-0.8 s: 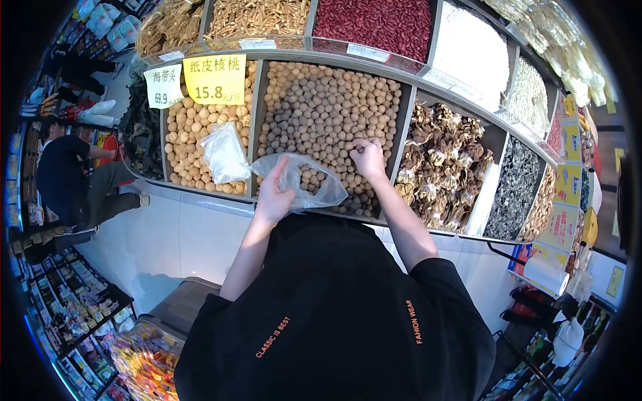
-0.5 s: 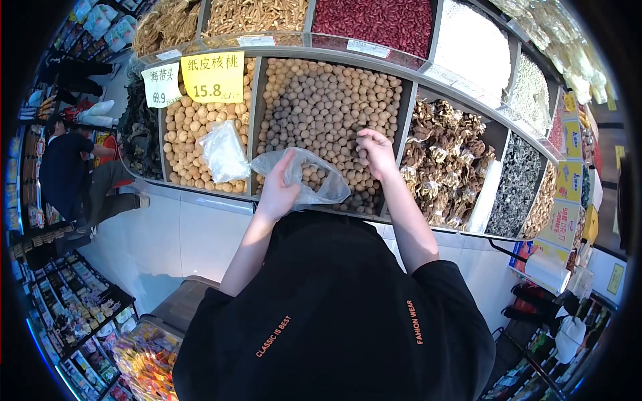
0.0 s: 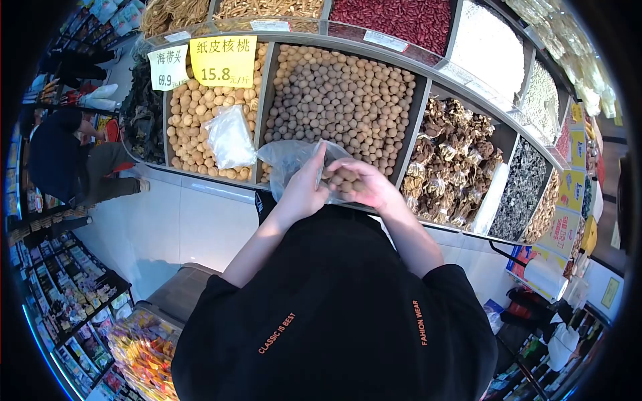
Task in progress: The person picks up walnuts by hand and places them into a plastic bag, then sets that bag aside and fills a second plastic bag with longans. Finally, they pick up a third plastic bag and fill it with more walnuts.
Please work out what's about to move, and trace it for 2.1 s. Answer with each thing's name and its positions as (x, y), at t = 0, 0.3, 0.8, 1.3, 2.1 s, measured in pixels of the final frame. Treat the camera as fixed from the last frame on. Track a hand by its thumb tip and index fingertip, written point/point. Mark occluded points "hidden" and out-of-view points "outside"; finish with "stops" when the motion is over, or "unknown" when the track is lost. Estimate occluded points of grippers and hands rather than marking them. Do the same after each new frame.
handful of brown dried longans: (343, 180) (319, 175) hidden hidden hidden
left hand: (322, 185)/(322, 144) (307, 190)/(305, 151) (298, 185)/(295, 146) (295, 194)/(287, 157) (305, 192)/(299, 154)
right hand: (346, 162)/(335, 170) (312, 160)/(310, 161) (307, 171)/(306, 160) (339, 131)/(334, 113) (355, 111)/(355, 106)

